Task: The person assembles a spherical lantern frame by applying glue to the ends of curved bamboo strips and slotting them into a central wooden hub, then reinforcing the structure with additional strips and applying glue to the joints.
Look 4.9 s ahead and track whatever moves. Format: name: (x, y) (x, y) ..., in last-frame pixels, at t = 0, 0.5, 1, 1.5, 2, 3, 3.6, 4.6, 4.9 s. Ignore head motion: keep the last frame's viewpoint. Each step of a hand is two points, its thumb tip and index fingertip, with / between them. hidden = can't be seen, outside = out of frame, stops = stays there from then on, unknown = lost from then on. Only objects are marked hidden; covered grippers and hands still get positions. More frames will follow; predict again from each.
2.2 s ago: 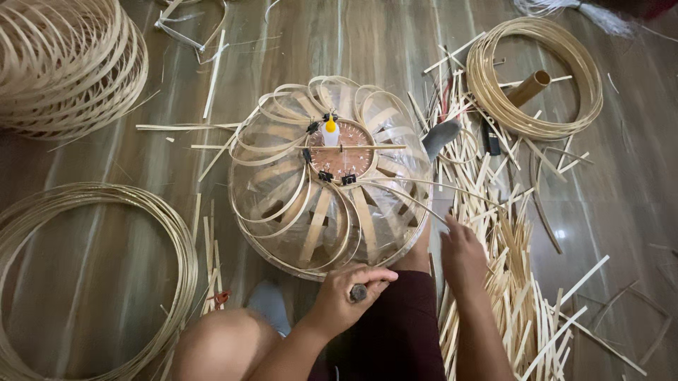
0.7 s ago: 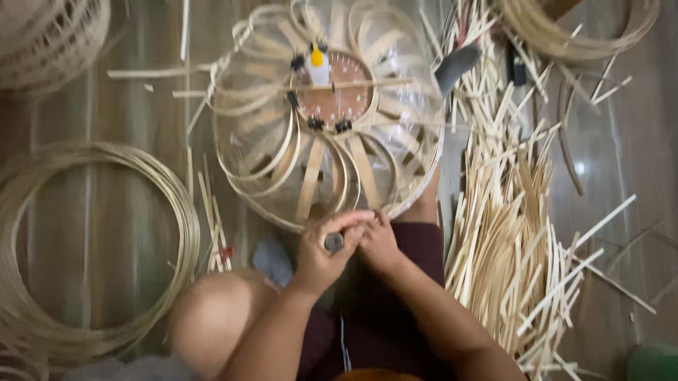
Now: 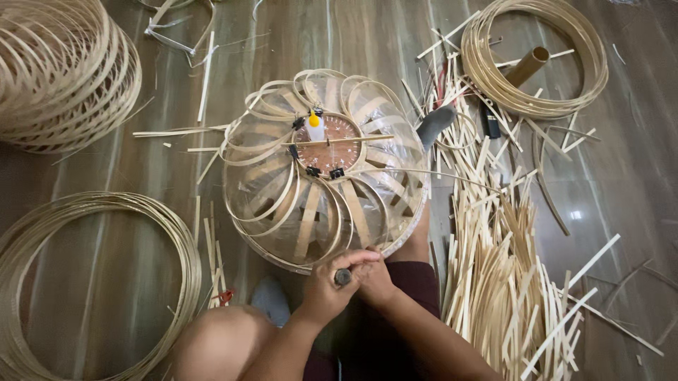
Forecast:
round bamboo lantern frame on mold: (326, 171) (323, 158) (345, 165) (345, 165) (332, 169) (324, 170) (332, 173) (315, 171) (315, 173)
knife with dark handle: (342, 277) (350, 285) (322, 298) (335, 289) (343, 283) (342, 291) (365, 300) (499, 250) (494, 266)
left hand: (366, 268)/(373, 254) (375, 275)/(383, 266) (357, 289)/(361, 281) (365, 273)/(366, 267) (370, 270)/(375, 259) (365, 269)/(369, 261) (392, 286)/(397, 278) (313, 280)/(300, 268) (314, 270)/(298, 267)
right hand: (346, 274)/(345, 269) (424, 199)/(432, 184) (432, 225)/(432, 220) (388, 265)/(390, 257) (383, 254)/(389, 252) (379, 257)/(385, 254) (390, 255)/(396, 243) (488, 246)/(483, 241) (476, 277)/(491, 282)

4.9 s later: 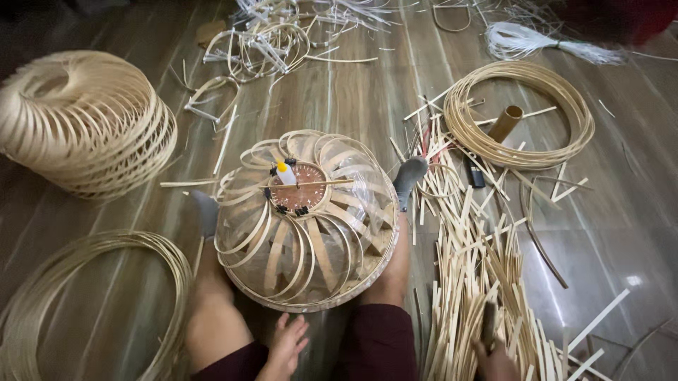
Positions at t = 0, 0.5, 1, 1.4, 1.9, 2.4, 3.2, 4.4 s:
round bamboo lantern frame on mold: (307, 220) (301, 226) (306, 225) (311, 219) (304, 231) (303, 231) (300, 233) (292, 228)
left hand: (300, 317)/(288, 314) (303, 321)/(285, 317) (292, 315)/(270, 308) (292, 310)/(275, 302) (234, 288)/(221, 287) (228, 318)/(228, 307) (230, 319)/(229, 309) (246, 328)/(244, 316)
right hand: (468, 332)/(487, 339) (413, 342)/(410, 335) (401, 281)/(408, 272) (381, 256)/(393, 239) (337, 325)/(346, 302) (436, 329)/(442, 330) (434, 363)/(443, 370) (431, 330)/(426, 319)

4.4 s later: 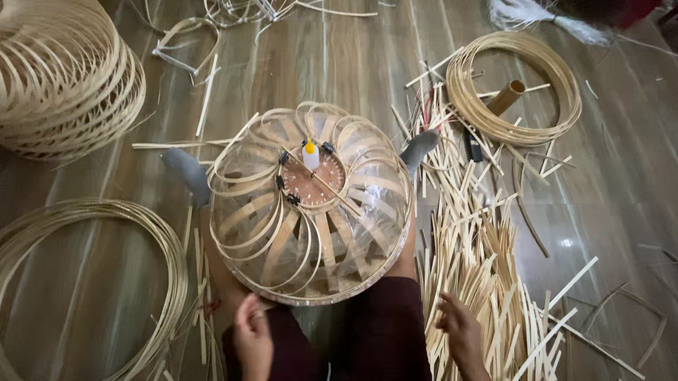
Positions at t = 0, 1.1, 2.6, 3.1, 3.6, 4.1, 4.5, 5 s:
thin bamboo strip: hidden (362, 283) (406, 267) (371, 319) (340, 293) (321, 250) (346, 284) (345, 286)
flat bamboo strip: hidden hidden (408, 246) (382, 336) (374, 309) (367, 286) (350, 276) (352, 276)
left hand: (263, 308)/(259, 296) (306, 273)/(303, 255) (272, 244)/(265, 218) (319, 270)/(317, 262) (283, 255)/(282, 251) (304, 255)/(293, 236) (318, 259)/(316, 235) (320, 257)/(318, 235)
right hand: (446, 307)/(438, 296) (372, 293)/(365, 283) (401, 245)/(404, 241) (363, 305)/(364, 310) (456, 301)/(456, 297) (360, 292)/(358, 269) (348, 283)/(347, 261) (350, 283)/(346, 260)

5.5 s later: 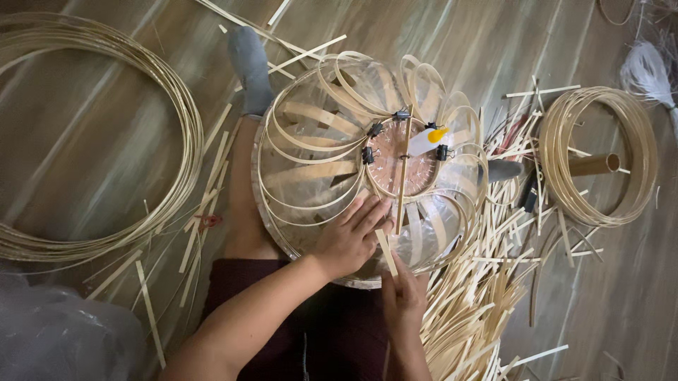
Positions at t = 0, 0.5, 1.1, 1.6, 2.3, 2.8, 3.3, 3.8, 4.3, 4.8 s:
glue bottle with yellow nozzle: (427, 141) (427, 141) (427, 141) (427, 141) (427, 141) (427, 141) (427, 141) (427, 141) (438, 139) (459, 156)
thin bamboo strip: (389, 284) (385, 283) (387, 282) (387, 282) (392, 279) (395, 283) (398, 279) (395, 269) hidden hidden
flat bamboo strip: (393, 271) (431, 268) (420, 266) hidden hidden hidden hidden hidden hidden hidden
left hand: (376, 239)/(389, 218) (377, 235)/(387, 218) (375, 235)/(386, 219) (376, 235)/(389, 216) (378, 233)/(393, 213) (379, 230)/(395, 214) (381, 229)/(396, 212) (381, 229)/(396, 213) (379, 223)/(400, 207) (381, 229)/(397, 211)
right hand: (385, 273)/(397, 251) (425, 279)/(429, 267) (419, 278)/(424, 264) (404, 241)/(406, 224) (402, 233)/(403, 216) (401, 234)/(404, 215) (398, 230)/(405, 212) (416, 224)/(424, 207) (428, 153)/(472, 130) (441, 154)/(463, 147)

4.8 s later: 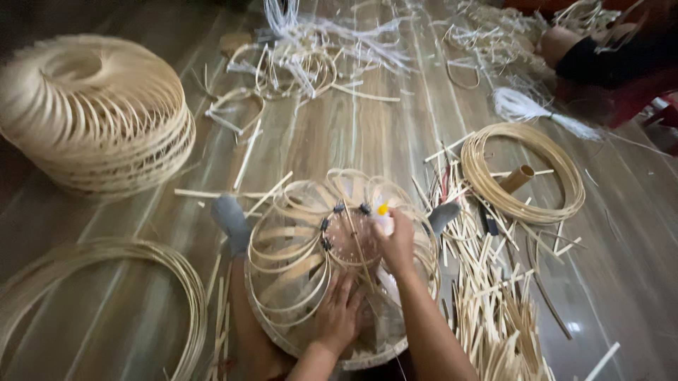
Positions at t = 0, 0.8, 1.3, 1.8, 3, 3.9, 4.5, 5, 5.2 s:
glue bottle with yellow nozzle: (383, 220) (370, 296) (364, 294) (365, 293) (371, 297) (389, 278) (343, 224) stops
thin bamboo strip: hidden (396, 357) (399, 353) (398, 353) (399, 355) (392, 349) (393, 347) stops
right hand: (373, 225)/(386, 213) (364, 309)/(375, 282) (360, 304)/(368, 279) (361, 304)/(370, 280) (366, 308)/(377, 284) (386, 292)/(390, 273) (342, 231)/(347, 212) (354, 231)/(368, 204) (376, 221)/(388, 206)

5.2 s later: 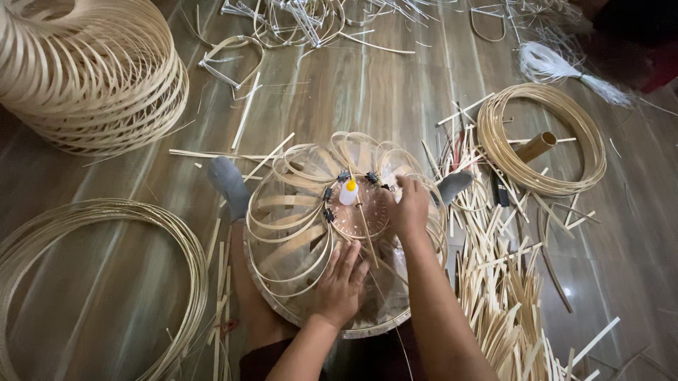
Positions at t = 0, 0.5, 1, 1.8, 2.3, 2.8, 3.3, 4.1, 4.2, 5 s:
round bamboo lantern frame on mold: (343, 235) (343, 235) (343, 235) (343, 235) (343, 235) (343, 235) (343, 235) (343, 235) (349, 216) (350, 219)
black binder clip: (384, 190) (384, 190) (379, 216) hidden hidden hidden (337, 230) stops
thin bamboo strip: (393, 317) (390, 314) (390, 316) (391, 309) (387, 307) (382, 304) (384, 304) (370, 318) (370, 307) (346, 296)
left hand: (363, 277)/(368, 258) (361, 276)/(365, 259) (361, 281)/(367, 256) (368, 283)/(366, 254) (368, 283)/(366, 254) (366, 291)/(363, 255) (367, 287)/(367, 254) (318, 306)/(318, 287) (287, 317)/(278, 300) (293, 309)/(287, 305)
right hand: (383, 192)/(397, 176) (388, 186)/(394, 191) (384, 212)/(386, 212) (337, 229)/(346, 226) (332, 229)/(342, 226) (330, 230)/(342, 227) (364, 247)/(366, 232) outside outside/(338, 377) (332, 348)/(327, 341)

